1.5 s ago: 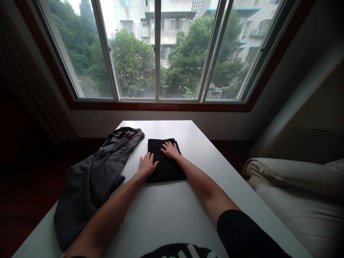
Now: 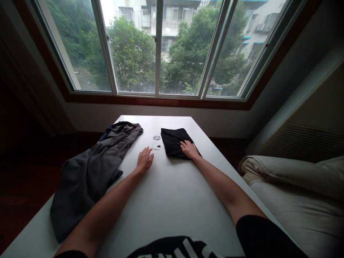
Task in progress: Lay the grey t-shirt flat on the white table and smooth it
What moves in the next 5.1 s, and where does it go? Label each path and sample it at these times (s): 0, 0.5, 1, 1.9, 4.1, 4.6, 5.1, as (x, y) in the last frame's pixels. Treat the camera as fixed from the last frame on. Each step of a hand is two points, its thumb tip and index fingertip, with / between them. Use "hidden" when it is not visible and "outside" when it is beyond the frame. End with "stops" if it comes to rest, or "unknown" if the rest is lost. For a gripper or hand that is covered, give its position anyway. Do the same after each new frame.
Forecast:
folded black garment: (178, 143) (195, 142) (199, 137) stops
grey printed t-shirt: (92, 172) (92, 172) (92, 172) (92, 170) hidden (138, 171) (145, 164)
left hand: (152, 154)/(153, 150) (153, 154)/(154, 151) (152, 153)/(152, 149) (113, 144)/(109, 141) unknown
right hand: (181, 145)/(181, 142) (193, 143)/(193, 142) (187, 147)/(188, 142) (188, 148)/(188, 144) (213, 130)/(211, 137) (178, 155)/(179, 152) (188, 136)/(186, 136)

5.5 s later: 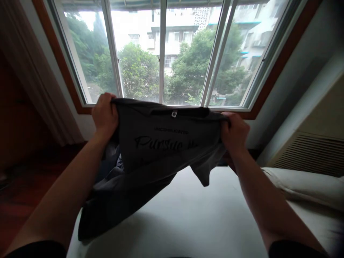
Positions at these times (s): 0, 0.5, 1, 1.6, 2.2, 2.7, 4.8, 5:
grey printed t-shirt: (156, 158) (167, 169) (178, 179) (170, 190) (168, 189) (167, 187) (167, 191) (168, 191)

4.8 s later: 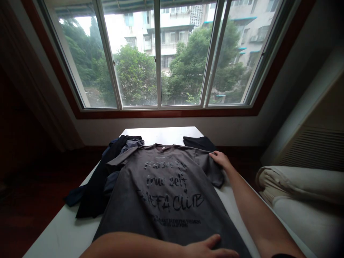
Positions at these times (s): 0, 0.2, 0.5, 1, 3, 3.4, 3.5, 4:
right hand: (210, 154)/(212, 156) (210, 158)/(214, 160) (208, 151)/(209, 151) (198, 159)/(198, 158) (218, 142)/(218, 142) (222, 144)/(218, 147) (218, 147)/(215, 151) (194, 158)/(200, 154)

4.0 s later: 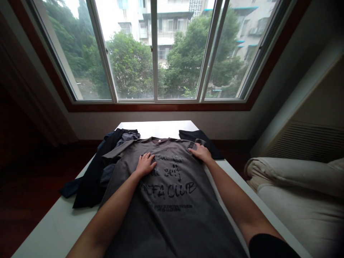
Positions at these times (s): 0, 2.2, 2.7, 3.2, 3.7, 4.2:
right hand: (189, 150)/(195, 146) (217, 143)/(215, 143) (218, 142)/(218, 143) (208, 134)/(206, 134) (190, 149)/(189, 148) (189, 152)/(191, 146)

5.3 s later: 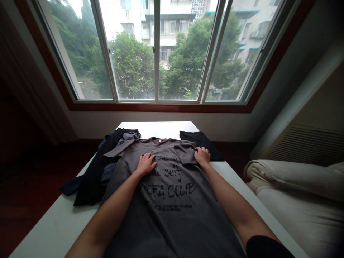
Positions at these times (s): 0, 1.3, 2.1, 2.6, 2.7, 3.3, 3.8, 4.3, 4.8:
right hand: (196, 151)/(196, 150) (189, 152)/(190, 146) (190, 151)/(186, 146) (192, 150)/(189, 142) (192, 150)/(189, 144) (193, 148)/(190, 142) (193, 149)/(194, 143) (192, 150)/(191, 147) (192, 150)/(191, 147)

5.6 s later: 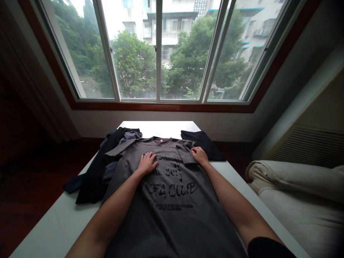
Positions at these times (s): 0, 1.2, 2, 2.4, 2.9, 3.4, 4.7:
left hand: (157, 163)/(156, 156) (157, 162)/(156, 156) (157, 163)/(156, 156) (157, 163)/(156, 156) (157, 163)/(156, 156) (158, 162)/(157, 156) (140, 139)/(139, 140)
right hand: (193, 151)/(191, 151) (192, 150)/(190, 149) (180, 158)/(179, 153) (194, 147)/(193, 146) (225, 150)/(225, 149) (204, 143)/(202, 142) (170, 138)/(173, 137)

